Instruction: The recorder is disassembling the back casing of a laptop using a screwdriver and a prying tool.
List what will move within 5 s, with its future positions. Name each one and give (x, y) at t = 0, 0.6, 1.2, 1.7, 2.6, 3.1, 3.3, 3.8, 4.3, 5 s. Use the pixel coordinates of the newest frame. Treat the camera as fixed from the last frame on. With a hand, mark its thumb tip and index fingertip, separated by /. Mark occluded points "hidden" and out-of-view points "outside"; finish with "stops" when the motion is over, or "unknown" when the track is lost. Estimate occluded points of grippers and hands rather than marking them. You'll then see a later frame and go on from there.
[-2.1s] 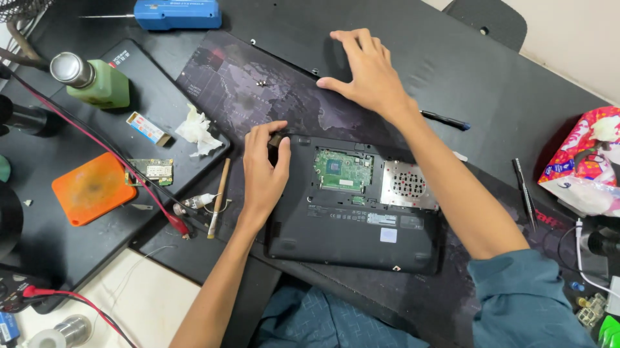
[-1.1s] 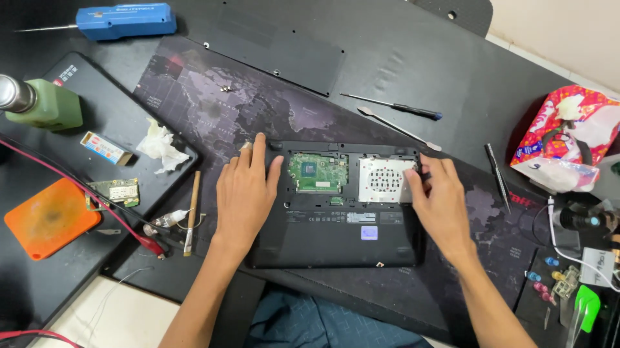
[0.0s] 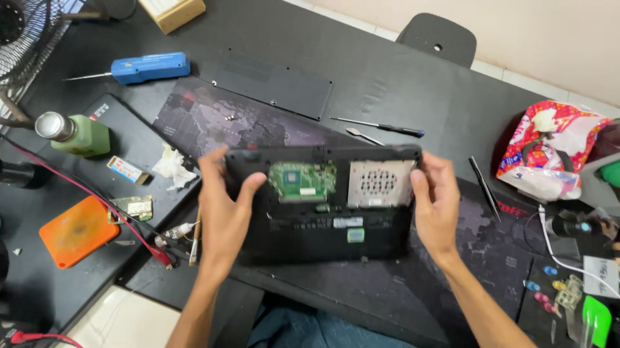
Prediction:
red and black laptop: (322, 205) (306, 199) (315, 219) (314, 222) (322, 251) (313, 241) (314, 240) (310, 243) (321, 213) (287, 193)
double-ended metal prying tool: (378, 142) (378, 142) (378, 142) (370, 135) (282, 177) (282, 177) (282, 177) (282, 177) (370, 140) (592, 127)
small brown tape scrap: hidden hidden (175, 218) (172, 234) (167, 264) (165, 168) (142, 173) (158, 183) stops
left hand: (261, 176)/(228, 149) (341, 211)/(317, 174) (353, 240)/(353, 225) (347, 232)/(359, 228) (333, 249)/(352, 266) (352, 267)/(359, 265) (353, 271)/(362, 265) (350, 273)/(352, 273) (363, 236)/(368, 232) (374, 192)/(385, 180)
right hand: (416, 170)/(417, 155) (427, 201)/(451, 181) (413, 163)/(411, 152) (402, 158)/(397, 143) (189, 271)/(178, 253) (176, 172)/(182, 167) (162, 178)/(157, 169) (244, 158)/(236, 152) (388, 162)/(388, 148) (503, 148)/(538, 131)

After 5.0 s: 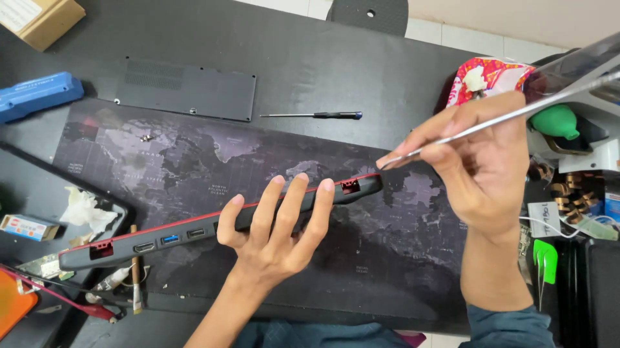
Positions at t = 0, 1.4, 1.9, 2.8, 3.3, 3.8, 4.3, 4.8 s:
double-ended metal prying tool: (504, 118) (466, 142) (433, 149) (433, 145) (433, 150) (382, 97) (381, 162) (339, 179)
left hand: (320, 201)/(327, 187) (311, 203)/(319, 187) (285, 216)/(294, 194) (291, 204)/(295, 190) (292, 204)/(296, 191) (293, 211)/(298, 194) (289, 227)/(294, 202) (244, 231)/(227, 213)
right hand: (430, 142)/(459, 120) (382, 168)/(403, 148) (353, 177)/(369, 159) (366, 173)/(381, 152) (364, 172)/(379, 153) (349, 152)/(360, 135) (323, 179)/(341, 160) (304, 181)/(321, 163)

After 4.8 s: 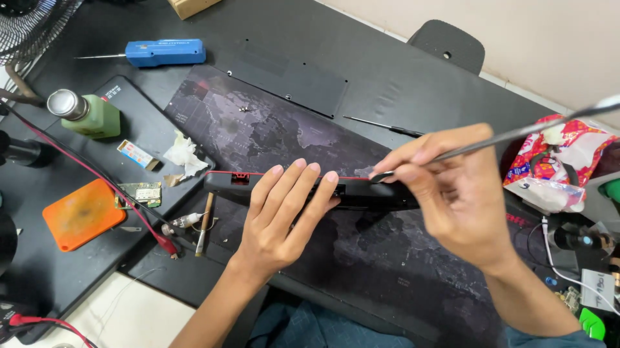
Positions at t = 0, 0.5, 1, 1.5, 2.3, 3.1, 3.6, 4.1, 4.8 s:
red and black laptop: (325, 190) (320, 193) (321, 194) (333, 199) (322, 196) (331, 187) (337, 154) (348, 158) (340, 139)
double-ended metal prying tool: (489, 142) (461, 155) (424, 97) (418, 114) (304, 95) (514, 171) (445, 175) (506, 168) (519, 195)
left hand: (333, 197)/(330, 175) (329, 199)/(329, 180) (329, 199)/(329, 183) (275, 197)/(250, 183) (271, 192)/(238, 182) (319, 191)/(322, 154) (408, 151)/(427, 123) (384, 96)/(387, 77) (384, 81)/(387, 65)
right hand: (408, 162)/(432, 148) (372, 175)/(387, 163) (371, 152)/(384, 133) (350, 155)/(369, 138) (267, 145)/(282, 128) (525, 169)/(498, 178) (448, 190)/(433, 202) (471, 191)/(451, 188) (450, 183)/(458, 180)

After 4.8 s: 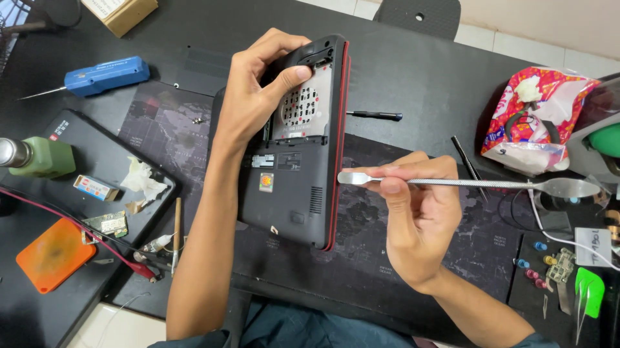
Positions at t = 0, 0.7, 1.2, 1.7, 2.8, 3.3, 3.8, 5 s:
red and black laptop: (279, 145) (279, 143) (279, 143) (278, 138) (282, 140) (286, 136) (280, 138) (299, 174)
double-ended metal prying tool: (465, 183) (466, 177) (466, 174) (466, 189) (412, 233) stops
left hand: (311, 74)/(313, 55) (318, 78)/(319, 60) (317, 78)/(321, 60) (315, 73)/(316, 53) (316, 73)/(314, 54) (310, 71)/(311, 56) (306, 71)/(306, 55) (225, 184)/(216, 182)
right hand: (390, 179)/(399, 173) (393, 172)/(402, 168) (392, 169)/(400, 165) (391, 185)/(399, 183) (406, 264)/(417, 244) unknown

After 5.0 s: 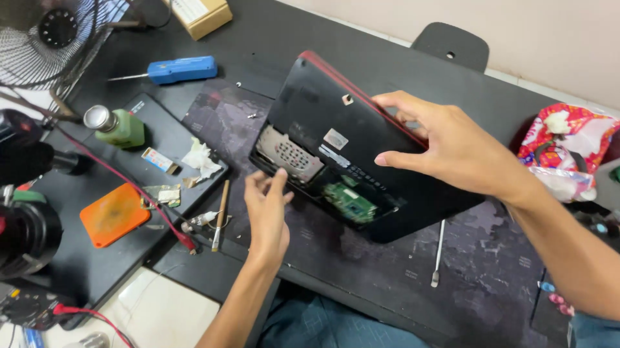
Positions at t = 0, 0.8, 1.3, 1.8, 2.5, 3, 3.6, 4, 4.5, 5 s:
red and black laptop: (363, 155) (353, 153) (367, 155) (369, 157) (353, 160) (352, 161) (359, 157) stops
double-ended metal prying tool: (440, 246) (440, 246) (440, 246) (434, 264) (336, 104) (330, 126) (342, 79) (325, 178) (365, 86) (437, 90)
left hand: (277, 170)/(268, 168) (275, 160)/(253, 156) (278, 155)/(251, 151) (263, 142)/(247, 149) (253, 148)/(245, 155) (255, 148)/(246, 157) (256, 143)/(245, 156) (258, 142)/(244, 152) (260, 141)/(247, 150) (262, 140)/(250, 143)
right hand: (378, 160)/(372, 106) (370, 173)/(357, 133) (445, 226)/(459, 213) (436, 283)/(435, 271) (288, 143)/(295, 119) (280, 151)/(284, 130) (302, 136)/(311, 112) (301, 156)/(296, 148) (312, 142)/(317, 129) (371, 130)/(394, 114)

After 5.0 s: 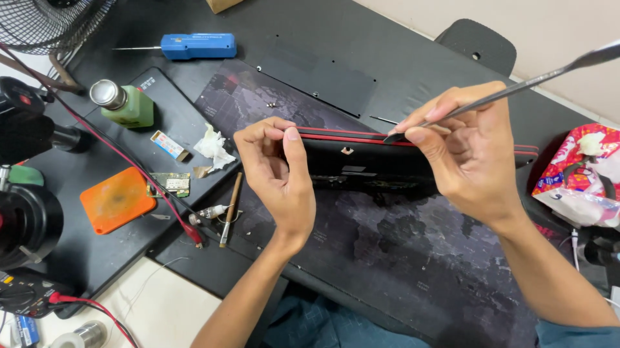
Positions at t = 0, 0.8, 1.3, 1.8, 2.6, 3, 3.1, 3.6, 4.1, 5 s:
red and black laptop: (397, 160) (402, 160) (401, 158) (384, 159) (379, 152) (381, 151) (381, 150) (383, 149) (395, 162) (362, 193)
double-ended metal prying tool: (499, 95) (529, 142) (539, 223) (576, 197) outside outside outside outside (536, 156) (479, 185)
left hand: (292, 134)/(278, 136) (408, 166)/(386, 142) (415, 167)/(385, 141) (433, 169)/(409, 145) (469, 166)/(446, 133) (475, 162)/(453, 132) (477, 161)/(453, 133) (471, 163)/(451, 138) (342, 174)/(296, 120) (314, 179)/(282, 159)
right hand: (413, 132)/(443, 118) (431, 150)/(458, 133) (448, 167)/(460, 178) (471, 163)/(491, 165) (533, 151)/(570, 149) (555, 152)/(597, 155) (555, 153)/(595, 157) (568, 135)/(594, 130) (508, 170)/(499, 156) (463, 202)/(451, 207)

